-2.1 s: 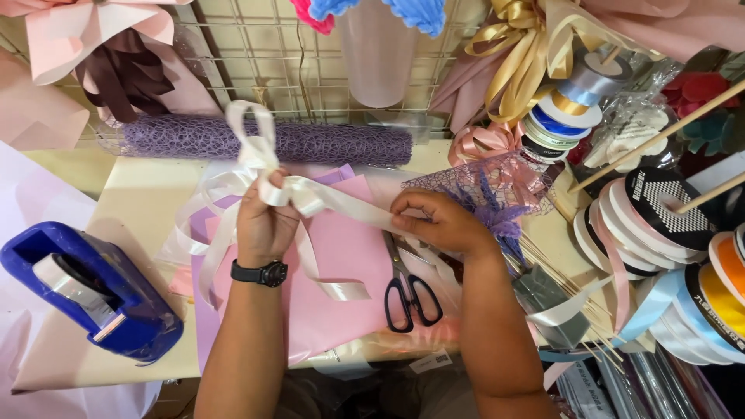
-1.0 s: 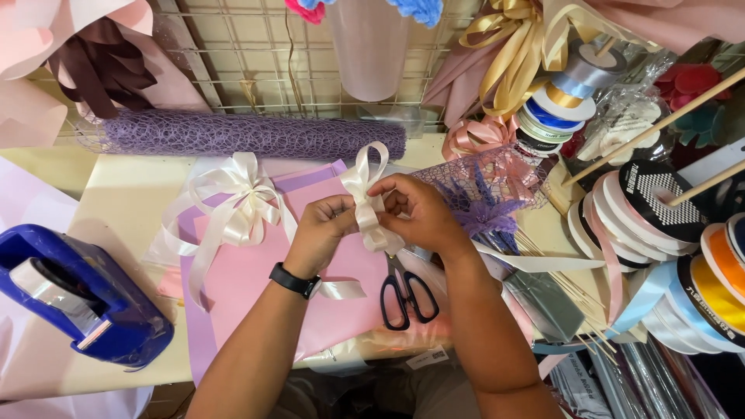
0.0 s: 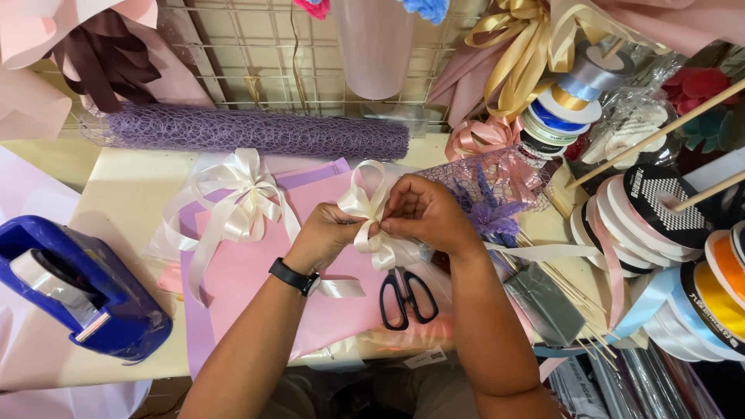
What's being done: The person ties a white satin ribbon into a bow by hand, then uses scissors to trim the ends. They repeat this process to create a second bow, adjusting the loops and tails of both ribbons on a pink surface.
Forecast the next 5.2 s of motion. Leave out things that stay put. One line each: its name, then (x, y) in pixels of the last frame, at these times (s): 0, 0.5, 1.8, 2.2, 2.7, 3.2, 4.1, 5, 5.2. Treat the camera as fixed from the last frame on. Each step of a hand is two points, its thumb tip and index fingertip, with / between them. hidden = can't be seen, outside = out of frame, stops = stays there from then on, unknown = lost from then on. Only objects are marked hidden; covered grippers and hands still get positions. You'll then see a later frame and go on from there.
white satin ribbon bow: (371, 218) (368, 218) (383, 257) (368, 247) (308, 190) (296, 186) (356, 208) (347, 191) (351, 199)
left hand: (379, 225)/(378, 215) (372, 228)/(371, 213) (374, 263)/(388, 255) (368, 253)/(382, 247) (318, 197)/(316, 182) (300, 184)/(298, 191) (350, 215)/(357, 212) (351, 201)/(350, 195) (357, 209)/(354, 198)
right hand: (381, 227)/(391, 207) (375, 224)/(391, 210) (633, 273)/(651, 257) (398, 381)/(385, 370) (644, 312)/(657, 288) (611, 291)/(574, 253) unknown

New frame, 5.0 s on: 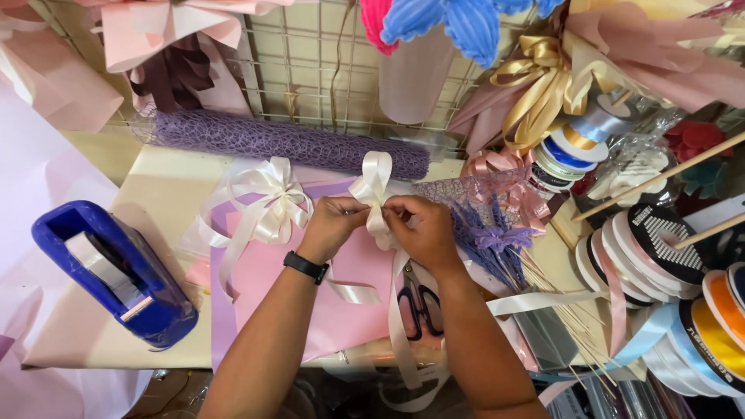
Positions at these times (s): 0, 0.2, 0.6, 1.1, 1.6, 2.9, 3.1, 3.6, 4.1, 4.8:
white satin ribbon bow: (375, 203) (377, 211) (383, 222) (393, 237) (349, 187) (357, 207) (341, 199) (353, 201) (375, 204) (377, 210)
left hand: (376, 213)/(375, 207) (380, 220)/(378, 211) (383, 233)/(381, 223) (382, 238)/(378, 236) (332, 184)/(341, 184) (358, 208)/(362, 207) (339, 198)/(346, 199) (346, 206)/(349, 207) (378, 211)/(375, 207) (374, 221)/(370, 217)
right hand: (384, 210)/(383, 206) (391, 218)/(384, 214) (387, 228)/(405, 222) (457, 199)/(473, 182) (475, 189)/(469, 185) (411, 195)/(377, 187) (499, 176)/(474, 152) (429, 213)/(426, 207) (387, 208)/(390, 202) (394, 223)/(388, 217)

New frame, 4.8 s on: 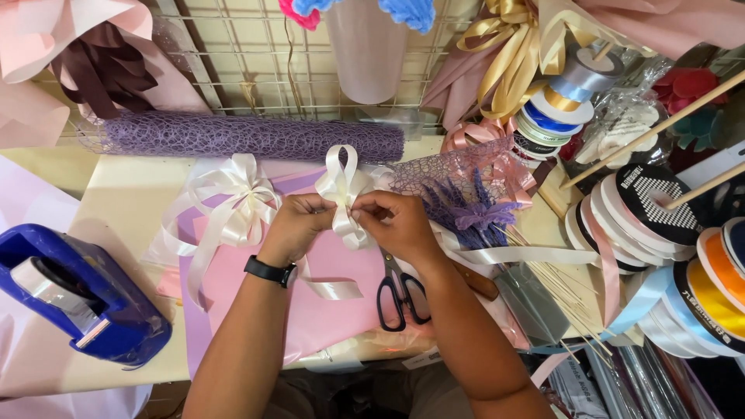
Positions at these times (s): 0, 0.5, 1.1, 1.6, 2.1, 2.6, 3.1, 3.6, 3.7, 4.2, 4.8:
white satin ribbon bow: (345, 200) (350, 212) (326, 205) (323, 205) (302, 196) (295, 193) (316, 198) (310, 200) (324, 208) (313, 206) (320, 207)
left hand: (346, 211)/(342, 206) (353, 223)/(349, 210) (325, 209)/(327, 206) (332, 217)/(332, 213) (305, 197)/(311, 200) (294, 195)/(300, 200) (317, 203)/(320, 206) (304, 205)/(309, 208) (320, 215)/(326, 215) (314, 217)/(322, 214) (321, 210)/(323, 212)
right hand: (361, 213)/(353, 207) (360, 220)/(362, 214) (370, 202)/(369, 196) (364, 206)/(343, 204) (434, 202)/(421, 227) (368, 211)/(368, 198) (352, 220)/(356, 218) (386, 198)/(387, 201) (372, 204)/(373, 188) (442, 166)/(425, 152) (401, 174)/(375, 204)

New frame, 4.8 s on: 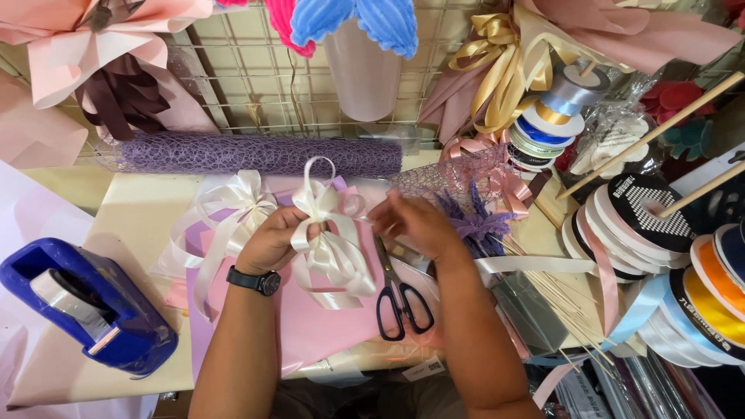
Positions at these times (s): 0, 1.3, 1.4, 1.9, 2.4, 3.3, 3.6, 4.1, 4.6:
white satin ribbon bow: (319, 221) (337, 203) (341, 204) (352, 210) (353, 215) (366, 240) (380, 258) (349, 241) (345, 210)
black-handled scissors: (396, 291) (396, 291) (396, 291) (396, 291) (396, 291) (396, 291) (396, 291) (396, 291) (402, 308)
left hand: (320, 224)/(322, 226) (341, 213)/(342, 209) (345, 215)/(345, 213) (359, 220)/(357, 217) (365, 224)/(361, 222) (377, 256)/(378, 238) (378, 272)/(388, 258) (350, 251)/(359, 238) (338, 218)/(335, 224)
right hand: (395, 189)/(372, 217) (364, 228)/(371, 225) (363, 239)/(354, 204) (365, 227)/(369, 219) (367, 220)/(365, 216) (378, 251)/(390, 249) (416, 234)/(408, 205) (447, 252)/(450, 256) (410, 325)/(415, 329)

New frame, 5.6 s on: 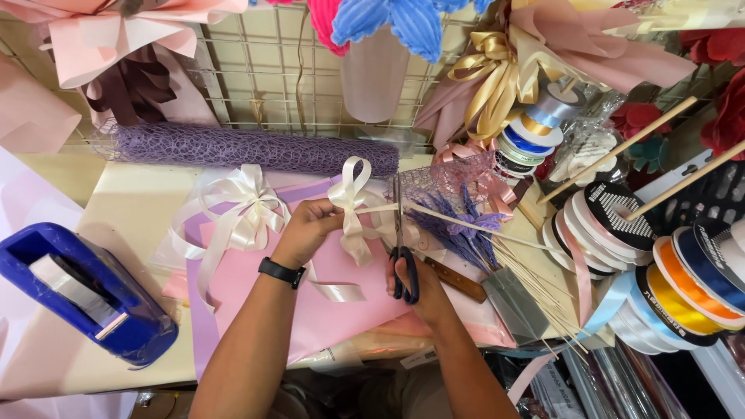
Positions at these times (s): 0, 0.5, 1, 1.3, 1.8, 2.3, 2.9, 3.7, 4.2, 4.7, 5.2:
white satin ribbon bow: (352, 209) (303, 177) (313, 186) (335, 195) (352, 202) (341, 199) (334, 189) (345, 192) (348, 193) (325, 188) (326, 181)
black-handled scissors: (400, 247) (380, 277) (384, 282) stops
white satin ribbon strand: hidden (501, 258) (501, 258) (512, 259) (470, 316) (468, 300) (494, 279) (508, 280) (508, 279) (500, 278) (490, 263)
left hand: (347, 217)/(349, 213) (309, 185)/(307, 180) (321, 191)/(320, 183) (340, 204)/(341, 189) (354, 215)/(360, 205) (352, 206)/(349, 199) (339, 196)/(338, 195) (343, 202)/(342, 196) (346, 201)/(342, 198) (331, 198)/(330, 196) (335, 193)/(328, 190)
right hand: (395, 255)/(385, 274) (392, 297)/(393, 281) unknown

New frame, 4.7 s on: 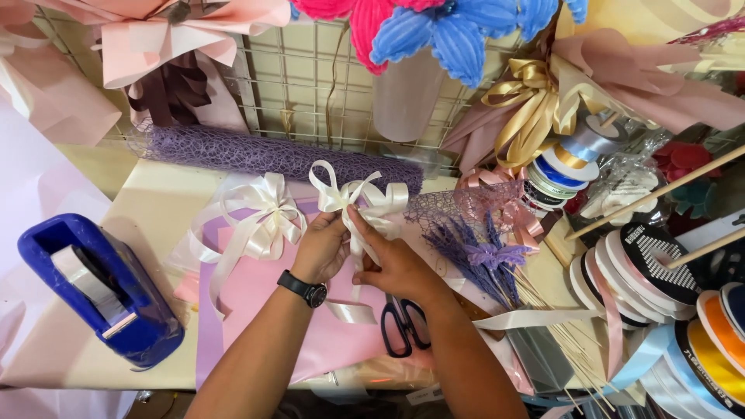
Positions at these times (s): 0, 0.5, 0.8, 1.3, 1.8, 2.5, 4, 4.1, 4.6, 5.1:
white satin ribbon bow: (347, 203) (348, 196) (363, 213) (365, 224) (388, 235) (402, 263) (419, 295) (432, 320) (370, 227) (370, 228)
white satin ribbon strand: (524, 318) (515, 301) (523, 301) (528, 298) (519, 284) (519, 277) (423, 234) (433, 236) (454, 258) (492, 272)
left hand: (351, 213)/(351, 210) (356, 209)/(349, 205) (365, 229)/(362, 215) (373, 235)/(374, 225) (376, 251)/(381, 243) (389, 260)/(387, 265) (416, 314)/(418, 304) (417, 327)/(418, 318) (382, 232)/(383, 234) (379, 236)/(382, 240)
right hand: (354, 283)/(351, 209) (363, 260)/(361, 221) (388, 233)/(382, 227) (387, 223)/(389, 229) (392, 233)/(397, 226) (399, 233)/(381, 230) (435, 198)/(425, 207) (446, 196)/(435, 199) (462, 234)/(462, 240) (393, 333)/(415, 321)

